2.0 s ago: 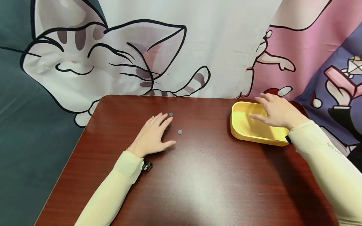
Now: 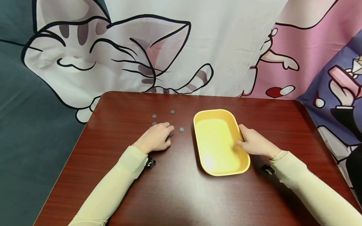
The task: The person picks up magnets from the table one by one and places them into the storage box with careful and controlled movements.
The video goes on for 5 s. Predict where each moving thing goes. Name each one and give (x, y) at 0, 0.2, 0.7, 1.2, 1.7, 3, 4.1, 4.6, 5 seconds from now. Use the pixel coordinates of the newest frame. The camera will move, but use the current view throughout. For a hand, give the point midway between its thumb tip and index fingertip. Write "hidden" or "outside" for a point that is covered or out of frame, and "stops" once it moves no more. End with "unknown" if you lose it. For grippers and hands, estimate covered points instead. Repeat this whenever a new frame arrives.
yellow plastic storage box: (221, 142) (216, 144) (212, 147) stops
left hand: (167, 138) (169, 136) (182, 129) (180, 128) (178, 128) (209, 152) (202, 145) (177, 137) (173, 138)
right hand: (238, 139) (233, 140) (227, 136) stops

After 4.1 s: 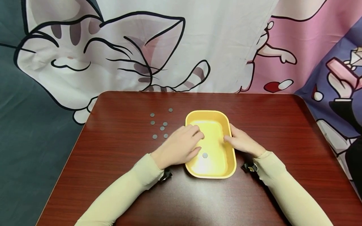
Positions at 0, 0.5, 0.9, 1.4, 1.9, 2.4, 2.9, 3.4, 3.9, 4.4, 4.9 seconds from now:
small gray disc magnet: (166, 136) hidden hidden hidden hidden hidden hidden hidden (179, 143) hidden hidden
left hand: (200, 143) (175, 136) (171, 136) (166, 137) (168, 139) (170, 140) (173, 139) (176, 143) stops

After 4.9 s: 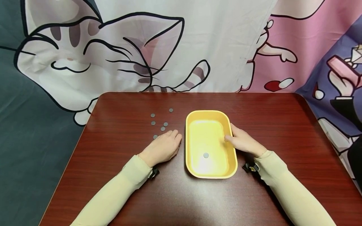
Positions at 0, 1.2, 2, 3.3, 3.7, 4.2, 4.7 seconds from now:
left hand: (178, 143) (202, 142) (208, 149) (202, 146) (197, 144) (184, 135) (174, 141)

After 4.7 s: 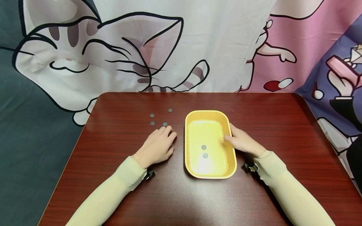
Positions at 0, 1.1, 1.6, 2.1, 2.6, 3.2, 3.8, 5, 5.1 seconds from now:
left hand: (173, 142) (171, 145) (172, 145) (176, 143) (192, 141) (210, 146) stops

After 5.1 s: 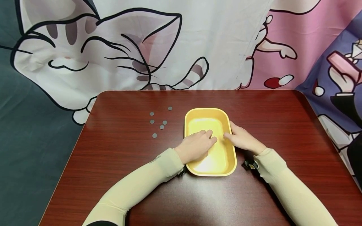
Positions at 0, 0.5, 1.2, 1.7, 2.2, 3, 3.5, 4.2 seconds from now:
left hand: (210, 145) (208, 146) (199, 142) (190, 137) (174, 137) (159, 138) (156, 139) (155, 139)

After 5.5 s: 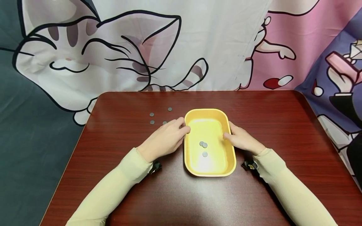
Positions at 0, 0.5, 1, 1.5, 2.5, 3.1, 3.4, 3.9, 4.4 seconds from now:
left hand: (186, 134) (204, 136) (204, 142) (201, 145) (198, 142) (194, 135) (185, 134) (166, 131) (155, 129)

